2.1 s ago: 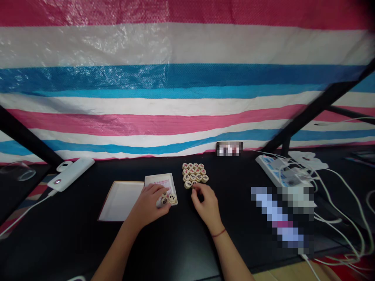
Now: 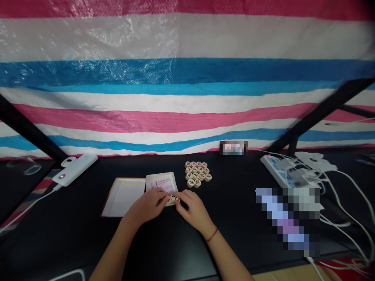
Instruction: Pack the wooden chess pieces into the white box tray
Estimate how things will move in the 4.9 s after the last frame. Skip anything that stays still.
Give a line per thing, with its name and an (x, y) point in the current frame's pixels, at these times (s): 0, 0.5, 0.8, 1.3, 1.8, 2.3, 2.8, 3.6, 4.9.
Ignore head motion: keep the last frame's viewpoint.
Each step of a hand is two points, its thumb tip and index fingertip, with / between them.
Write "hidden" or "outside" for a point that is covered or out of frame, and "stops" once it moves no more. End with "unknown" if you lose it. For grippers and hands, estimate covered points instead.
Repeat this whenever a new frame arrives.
wooden chess piece, black marking: (170, 197) (172, 195) (178, 194) (209, 186) (204, 184) hidden hidden hidden (203, 183)
wooden chess piece, black marking: hidden hidden (181, 197) (184, 185) (185, 185) (196, 185) (209, 183) (204, 181) (203, 181)
left hand: (168, 198)/(172, 199) (172, 195)/(174, 193) (179, 196)/(178, 194) (175, 196)/(179, 195) (183, 189)/(184, 181) (193, 188)/(195, 181) (193, 187)/(196, 177) (193, 184)/(197, 180) (150, 179)/(155, 172)
right hand: (177, 200)/(171, 196) (176, 204)/(175, 188) (181, 201)/(177, 191) (208, 188)/(208, 181) (206, 189)/(204, 186) (199, 189)/(199, 184) (210, 182)/(210, 180) (206, 186)/(205, 181) (172, 203)/(168, 200)

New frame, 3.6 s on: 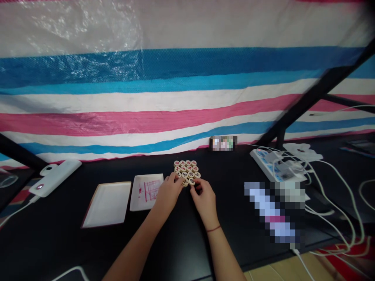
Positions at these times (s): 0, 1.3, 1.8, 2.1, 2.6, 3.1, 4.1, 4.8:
folded paper chessboard: (149, 190) (149, 190) (149, 190) (149, 190) (149, 190) (149, 190) (147, 193) (195, 208)
stacked wooden chess pieces, black marking: hidden (159, 203) (167, 191) (201, 187) (201, 183) (200, 183) stops
left hand: (181, 185)/(185, 180) (137, 182)/(142, 174) (140, 183)/(141, 175) (141, 184)/(140, 175) (141, 184)/(140, 175) (140, 183)/(140, 175) (140, 180)/(142, 175) (135, 187)/(138, 175)
right hand: (194, 186)/(193, 181) (158, 206)/(154, 204) (166, 195)/(167, 189) (198, 185)/(202, 183) (203, 181)/(206, 177) (198, 184)/(201, 180) (147, 186)/(147, 182) (198, 203)/(194, 194)

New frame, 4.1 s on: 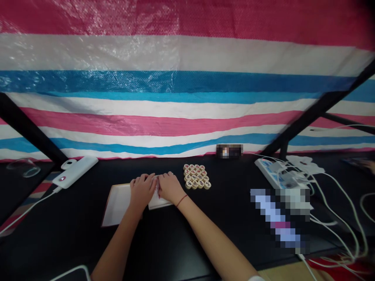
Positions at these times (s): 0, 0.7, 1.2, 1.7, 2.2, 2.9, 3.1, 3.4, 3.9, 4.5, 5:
white box tray: (161, 191) (163, 190) (163, 190) (164, 185) (165, 180) (165, 180) (165, 180) (165, 180) (165, 180) (165, 180) (164, 183)
red-edged box lid: (122, 205) (122, 205) (127, 199) (130, 191) stops
folded paper chessboard: (161, 191) (206, 208) (202, 203) (205, 204) (205, 204) (205, 204) (205, 204) (205, 204) (205, 204) (205, 204) (206, 218)
left hand: (154, 179)/(154, 174) (152, 184)/(154, 174) (154, 203)/(150, 196) (156, 188)/(151, 183) (166, 200)/(163, 208) (167, 205)/(165, 213) (168, 205)/(166, 214) (169, 205)/(166, 215) (169, 205)/(166, 214) (167, 205)/(164, 216) (162, 199)/(164, 199)
right hand: (160, 185)/(160, 181) (208, 204)/(205, 196) (202, 207)/(199, 199) (166, 201)/(161, 194) (169, 196)/(163, 191) (170, 207)/(170, 210) (170, 207)/(171, 210) (171, 207)/(171, 210) (171, 208)/(172, 211) (170, 207)/(171, 212) (201, 248)/(202, 221)

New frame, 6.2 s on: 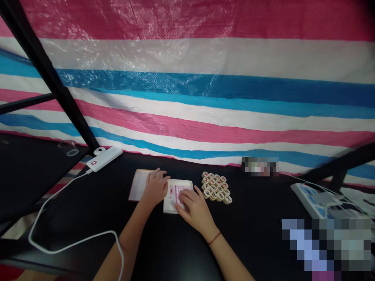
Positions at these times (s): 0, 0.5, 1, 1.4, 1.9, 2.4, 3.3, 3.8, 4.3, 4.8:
folded paper chessboard: (179, 194) (180, 196) (181, 196) (182, 197) (182, 193) (181, 189) (182, 185) (182, 184) (188, 189) (188, 189)
stacked wooden chess pieces, red marking: (205, 175) (205, 175) (205, 175) (205, 175) (205, 175) (205, 175) (205, 175) (205, 175) (204, 174) (178, 187)
left hand: (165, 182)/(170, 178) (165, 180)/(170, 177) (169, 172)/(173, 163) unknown
right hand: (177, 203)/(177, 202) (177, 205)/(175, 203) (178, 204)/(176, 200) (181, 203)/(178, 201) (188, 194)/(185, 191) (186, 193)/(182, 189) (189, 186)/(186, 181) (192, 183)/(191, 179) (203, 174)/(203, 170) (178, 189)/(173, 184)

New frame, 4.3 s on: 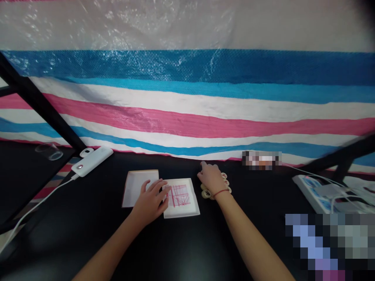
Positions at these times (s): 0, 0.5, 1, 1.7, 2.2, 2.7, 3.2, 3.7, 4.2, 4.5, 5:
white box tray: (180, 197) (180, 201) (180, 201) (182, 201) (181, 202) (182, 206) (181, 206) (181, 206) (182, 208) (183, 211) (184, 212)
stacked wooden chess pieces, red marking: (203, 172) (174, 190) (168, 189) (168, 189) (168, 188) (170, 191) hidden hidden hidden hidden hidden
stacked wooden chess pieces, red marking: (210, 173) (210, 173) (210, 173) (209, 171) (209, 169) (179, 190) (176, 190) (174, 190) (175, 192) (176, 193) (178, 197)
stacked wooden chess pieces, red marking: (217, 174) (217, 174) (217, 174) (217, 174) (217, 174) (217, 174) (217, 174) (217, 174) (217, 173) (218, 165) (186, 196)
left hand: (165, 196)/(171, 189) (164, 197)/(169, 186) (165, 199)/(170, 191) (168, 190)/(171, 181) (168, 190)/(170, 181) (170, 194)/(171, 184) (175, 193)/(175, 184) (174, 192)/(176, 184) (174, 193)/(177, 187) (175, 196)/(178, 188) (181, 203)/(184, 185)
right hand: (201, 172)/(201, 167) (174, 192)/(168, 187) (174, 192)/(166, 188) (208, 169)/(208, 164) (208, 173)/(207, 169) (181, 193)/(175, 188) (184, 194)/(176, 188) (196, 180)/(190, 174) (214, 174)/(217, 171) (215, 169)/(216, 166) (188, 199)/(181, 197)

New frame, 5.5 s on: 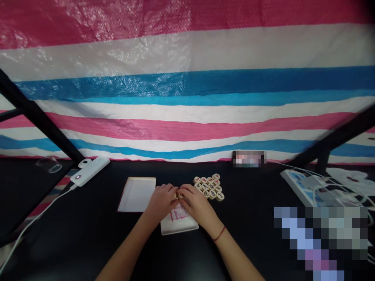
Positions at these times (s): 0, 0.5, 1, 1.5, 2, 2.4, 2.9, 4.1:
stacked wooden chess pieces, red marking: (216, 177) (216, 177) (214, 173) (209, 171) (185, 198) (185, 198) (184, 200) (184, 196)
left hand: (178, 199)/(179, 191) (177, 199)/(180, 188) (178, 198)/(183, 196) (177, 199)/(184, 188) (182, 204)/(183, 188) (182, 203)/(183, 195) (180, 204)/(182, 192) (168, 203)/(170, 189)
right hand: (184, 198)/(176, 194) (182, 196)/(177, 195) (212, 172)/(213, 171) (208, 173)/(206, 170) (185, 201)/(179, 199) (186, 201)/(179, 197) (184, 202)/(183, 203) (194, 180)/(194, 174)

